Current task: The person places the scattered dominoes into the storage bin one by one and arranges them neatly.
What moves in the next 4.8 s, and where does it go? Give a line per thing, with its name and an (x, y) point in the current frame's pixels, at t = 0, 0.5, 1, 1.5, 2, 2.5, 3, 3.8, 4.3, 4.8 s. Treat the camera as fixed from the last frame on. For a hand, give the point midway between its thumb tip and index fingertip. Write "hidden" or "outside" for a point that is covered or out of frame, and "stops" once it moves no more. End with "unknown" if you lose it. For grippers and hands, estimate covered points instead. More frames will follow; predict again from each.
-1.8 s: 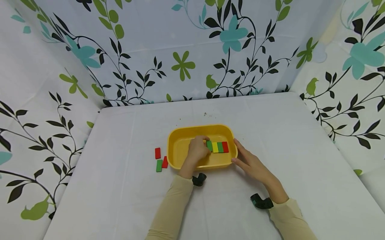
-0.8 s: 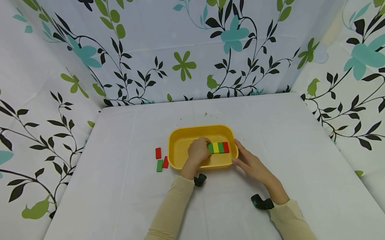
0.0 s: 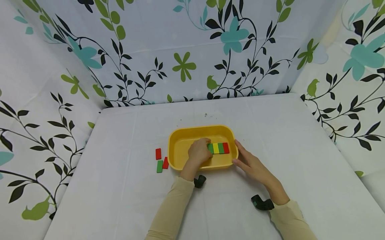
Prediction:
red domino: (158, 154) (158, 154) (158, 154) (158, 154) (158, 154) (158, 154) (158, 154) (158, 154) (156, 151) (150, 143)
left hand: (208, 148) (210, 137) (188, 125) (144, 129) (144, 144) (153, 151) (154, 153) (156, 154) (154, 151) (149, 143)

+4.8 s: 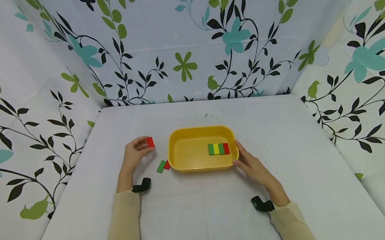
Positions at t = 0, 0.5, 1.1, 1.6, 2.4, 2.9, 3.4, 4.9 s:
red domino: (150, 143) (166, 132) (202, 137) (207, 143) (206, 149) stops
left hand: (149, 143) (164, 132) (200, 137) (204, 142) (202, 149) (201, 149) (201, 149) (157, 136)

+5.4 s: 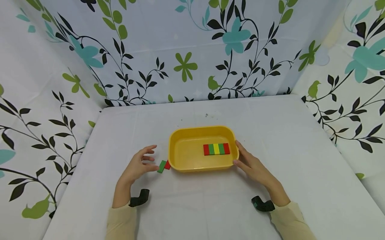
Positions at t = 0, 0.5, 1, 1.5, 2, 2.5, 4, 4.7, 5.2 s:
green domino: (162, 167) (162, 167) (162, 167) (162, 167) (158, 161) (153, 152) (197, 140) (201, 147) (201, 150)
left hand: (155, 156) (159, 164) (160, 165) (160, 167) (156, 162) (151, 153) (194, 139) (198, 147) (198, 149)

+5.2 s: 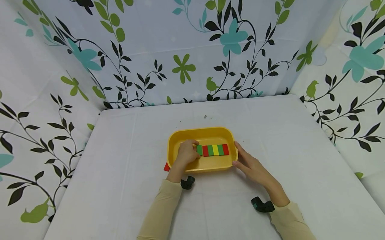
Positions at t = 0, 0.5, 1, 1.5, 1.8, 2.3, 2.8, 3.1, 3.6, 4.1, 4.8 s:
left hand: (197, 150) (197, 151) (198, 151) (198, 151) (198, 151) (185, 130) (152, 146) (161, 159) (164, 163) stops

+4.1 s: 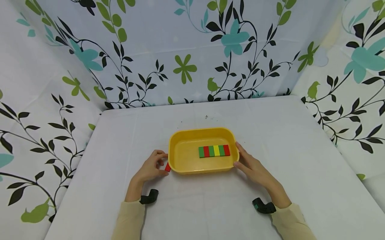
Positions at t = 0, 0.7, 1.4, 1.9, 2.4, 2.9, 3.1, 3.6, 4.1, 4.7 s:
red domino: (168, 167) (168, 167) (161, 157) (152, 140) (181, 136) (195, 140) (196, 142) (196, 150) (196, 152) hidden
left hand: (166, 165) (167, 165) (160, 156) (151, 140) (179, 136) (193, 139) (194, 142) (194, 150) (193, 152) unknown

